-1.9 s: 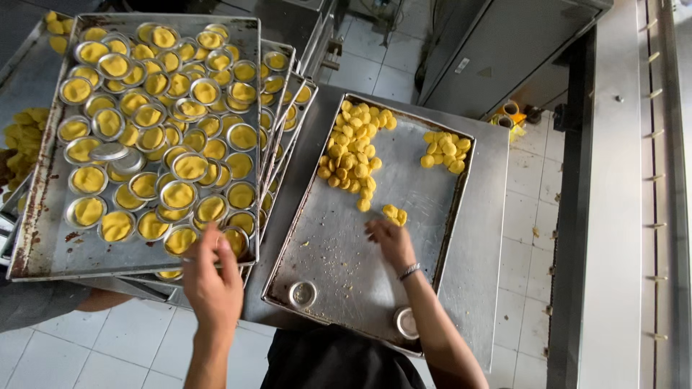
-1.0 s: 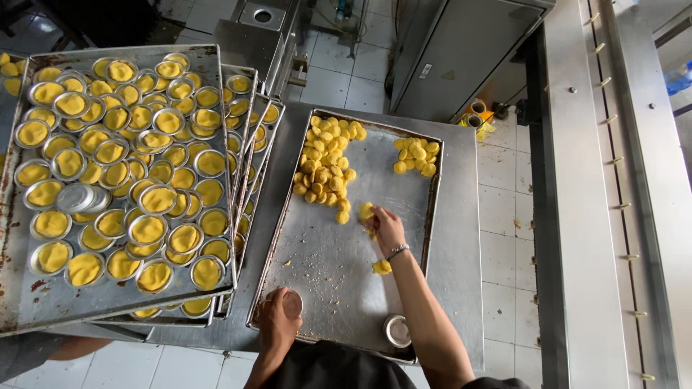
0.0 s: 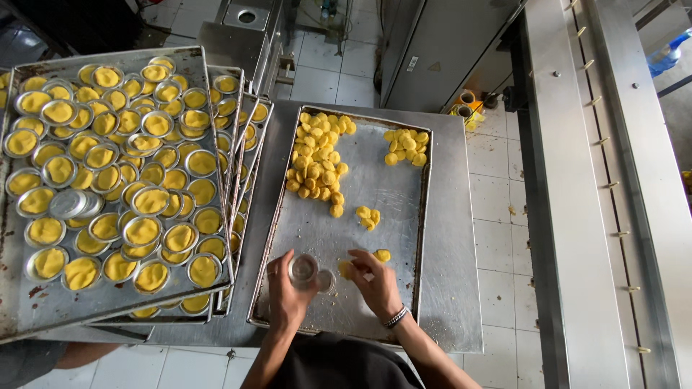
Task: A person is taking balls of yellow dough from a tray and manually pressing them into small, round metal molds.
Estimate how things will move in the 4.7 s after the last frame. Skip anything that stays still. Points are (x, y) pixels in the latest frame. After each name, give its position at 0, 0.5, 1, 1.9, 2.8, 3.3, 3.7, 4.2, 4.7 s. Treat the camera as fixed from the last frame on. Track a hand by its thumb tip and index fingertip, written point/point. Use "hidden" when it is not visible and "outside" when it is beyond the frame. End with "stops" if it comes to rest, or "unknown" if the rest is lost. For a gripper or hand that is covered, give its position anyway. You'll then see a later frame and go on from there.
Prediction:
round metal mold: (303, 269) (327, 257) (315, 268) (190, 225) stops
round metal mold: (323, 281) (323, 281) (323, 281) (322, 282) (323, 241) (315, 243) (254, 250) (167, 264) (167, 264)
yellow dough ball: (346, 268) (324, 260) (314, 267) (190, 225) stops
yellow dough ball: hidden hidden hidden (360, 223) (325, 240) (315, 243) (254, 250) (167, 264) (167, 264)
left hand: (321, 281)/(288, 252) (334, 274)/(315, 240) (311, 274)/(305, 253) (318, 299)/(305, 276) (318, 251)/(306, 229) (317, 251)/(309, 232) (248, 257)/(235, 238) (287, 302)/(281, 289) (294, 314)/(273, 289)
right hand: (349, 269)/(349, 255) (329, 262)/(338, 269) (318, 267)/(334, 281) (356, 232)/(361, 216) (327, 250)/(327, 234) (313, 246)/(312, 233) (312, 255)/(298, 254) (334, 198)/(344, 209) (334, 232)/(343, 224)

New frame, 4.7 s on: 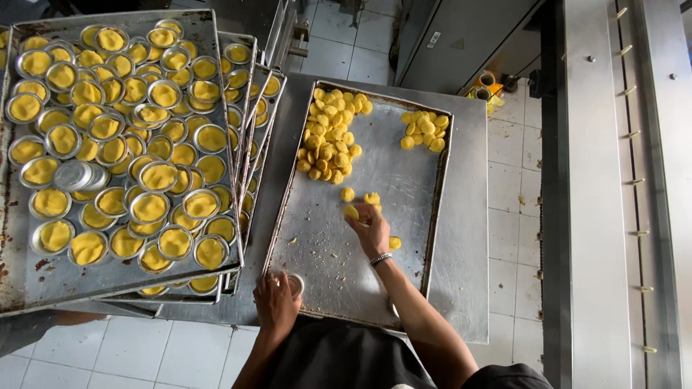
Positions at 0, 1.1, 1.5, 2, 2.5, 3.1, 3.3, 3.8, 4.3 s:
round metal mold: (292, 284) (306, 251) (305, 252) (219, 235) (161, 221) stops
round metal mold: hidden hidden (298, 295) (298, 295) (302, 283) (315, 273) (309, 260) (322, 240) (330, 261)
yellow dough ball: (351, 213) (312, 252) (307, 253) (220, 235) (161, 221) stops
yellow dough ball: (347, 194) (347, 194) (347, 194) (346, 196) (339, 220) (344, 248) (344, 252) (319, 241) (325, 264)
left hand: (300, 296)/(281, 271) (326, 271)/(297, 233) (304, 252)/(295, 233) (211, 244)/(177, 231) (311, 303)/(296, 272) (324, 285)/(306, 256) (324, 272)/(297, 250) (324, 267)/(306, 226) (326, 281)/(321, 258)
right hand: (346, 218)/(356, 210) (313, 263)/(312, 244) (308, 260)/(302, 246) (340, 206)/(342, 193) (338, 222)/(341, 215) (341, 252)/(345, 241) (344, 251)/(344, 249) (327, 250)/(325, 242) (333, 266)/(326, 254)

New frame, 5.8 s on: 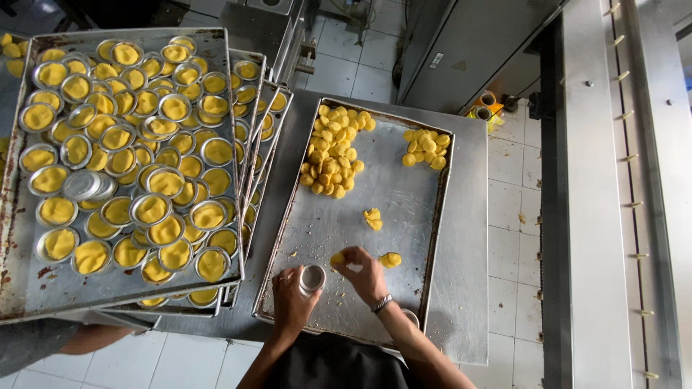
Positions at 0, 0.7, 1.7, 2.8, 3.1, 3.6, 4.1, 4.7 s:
round metal mold: (313, 279) (337, 265) (164, 183) (164, 183) (164, 183) (164, 183) (164, 183) hidden
round metal mold: hidden hidden (311, 286) (319, 280) (319, 277) (343, 266) (339, 258) (152, 195)
yellow dough ball: (337, 259) (337, 266) (164, 183) (164, 183) (164, 183) (164, 183) (164, 183) hidden
yellow dough ball: hidden hidden (358, 188) (361, 259) (356, 272) (343, 271) (339, 259) (152, 195)
left hand: (319, 289)/(301, 265) (335, 267)/(329, 253) (315, 306)/(309, 270) (315, 292)/(307, 266) (319, 292)/(311, 273) (356, 292)/(340, 257) (342, 268)/(333, 250) (179, 231)/(138, 229)
right hand: (334, 265)/(340, 255) (341, 266)/(338, 263) (355, 188)/(359, 184) (357, 266)/(362, 258) (352, 278)/(358, 272) (346, 278)/(352, 267) (351, 260)/(347, 260) (355, 206)/(357, 221)

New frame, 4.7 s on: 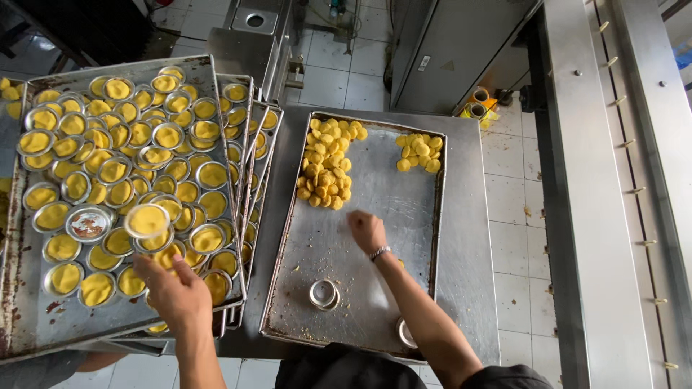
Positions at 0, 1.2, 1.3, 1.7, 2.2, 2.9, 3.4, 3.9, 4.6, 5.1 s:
round metal mold: (147, 220) (161, 206) stops
round metal mold: (322, 292) (316, 274) (321, 275) (316, 273) (323, 276) (154, 232) stops
round metal mold: hidden (326, 301) (326, 301) (326, 301) (326, 301) (326, 301) (330, 298) (334, 273) stops
yellow dough ball: (147, 220) (161, 206) stops
yellow dough ball: hidden (344, 276) (339, 271) (318, 279) (323, 277) (154, 232) stops
yellow dough ball: hidden hidden hidden hidden hidden (346, 165) (357, 198) (369, 275) hidden hidden
left hand: (174, 255)/(135, 256) (318, 282)/(322, 264) (329, 282)/(327, 267) (316, 284)/(313, 258) (330, 285)/(318, 258) (285, 273)/(285, 253) (327, 310)/(325, 282) (346, 290)/(329, 263) (343, 295)/(330, 264) (346, 295)/(335, 266)
right hand: (350, 214)/(353, 228) (344, 280)/(349, 273) (339, 274)/(344, 268) (324, 284)/(324, 271) (324, 275)/(323, 270) (355, 172)/(354, 161) (353, 199)/(362, 200) (368, 277)/(373, 268) (353, 287)/(343, 281) (353, 289)/(344, 283)

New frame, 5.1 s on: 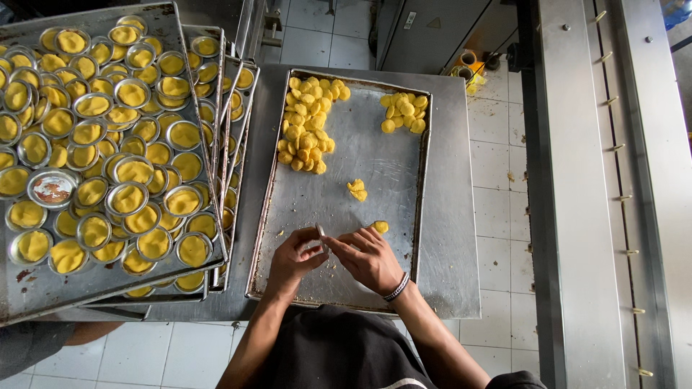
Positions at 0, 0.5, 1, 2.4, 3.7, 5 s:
round metal mold: (321, 237) (324, 243) (294, 239) (311, 244) (144, 191) (144, 191)
round metal mold: hidden hidden (316, 237) hidden (285, 236) (321, 257)
yellow dough ball: hidden hidden (364, 230) (311, 245) (144, 191) (144, 191)
yellow dough ball: hidden hidden hidden hidden (329, 149) (321, 258)
left hand: (331, 257)/(319, 230) (332, 261)/(320, 233) (304, 254)/(281, 229) (303, 249)/(303, 235) (276, 234)/(276, 236) (318, 255)/(314, 239)
right hand: (336, 248)/(327, 242) (336, 249)/(326, 244) (360, 237)/(364, 222) (328, 238)/(329, 254) (327, 149)/(329, 141) (332, 247)/(328, 255)

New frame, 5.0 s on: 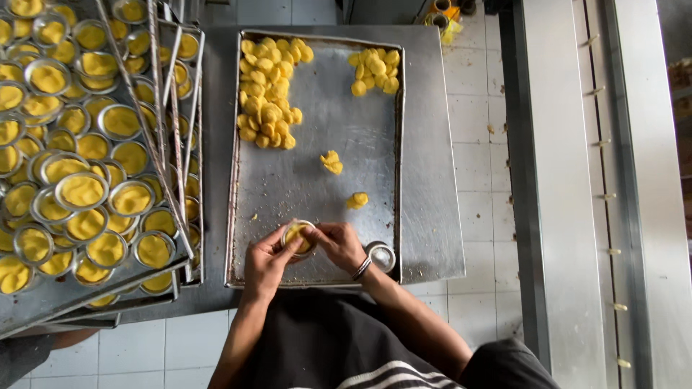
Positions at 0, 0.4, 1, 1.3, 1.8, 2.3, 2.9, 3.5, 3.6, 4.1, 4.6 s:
round metal mold: (298, 237) (50, 244) (26, 239) stops
round metal mold: (379, 257) (380, 254) (314, 248) (313, 248) (315, 251) (320, 255) (316, 247) (319, 212) (318, 215) (291, 217) (7, 185)
round metal mold: hidden (382, 256) (314, 249) (312, 248) (315, 252) stops
yellow dough ball: (298, 238) (49, 244) (26, 239) stops
yellow dough ball: (358, 200) (358, 200) (358, 200) (358, 200) (358, 200) (358, 200) (364, 190) (317, 213) (315, 215) (291, 215) (7, 185)
left hand: (293, 236)/(288, 219) (90, 260)/(47, 250) (277, 251)/(267, 235) (274, 251)/(270, 238) (276, 259)/(278, 241) (309, 253)/(302, 240) (316, 242)/(311, 243) (325, 221)/(316, 194) (320, 222)/(309, 197) (274, 213)/(269, 197) (296, 245)/(296, 221)
right hand: (309, 225)/(306, 234) (369, 266)/(373, 235) (305, 269)/(309, 229) (304, 269)/(313, 230) (308, 273)/(315, 237) (324, 244)/(330, 220) (366, 185)/(366, 186) (316, 207)/(312, 191) (316, 206)/(304, 194) (317, 206)/(291, 203) (336, 206)/(336, 194)

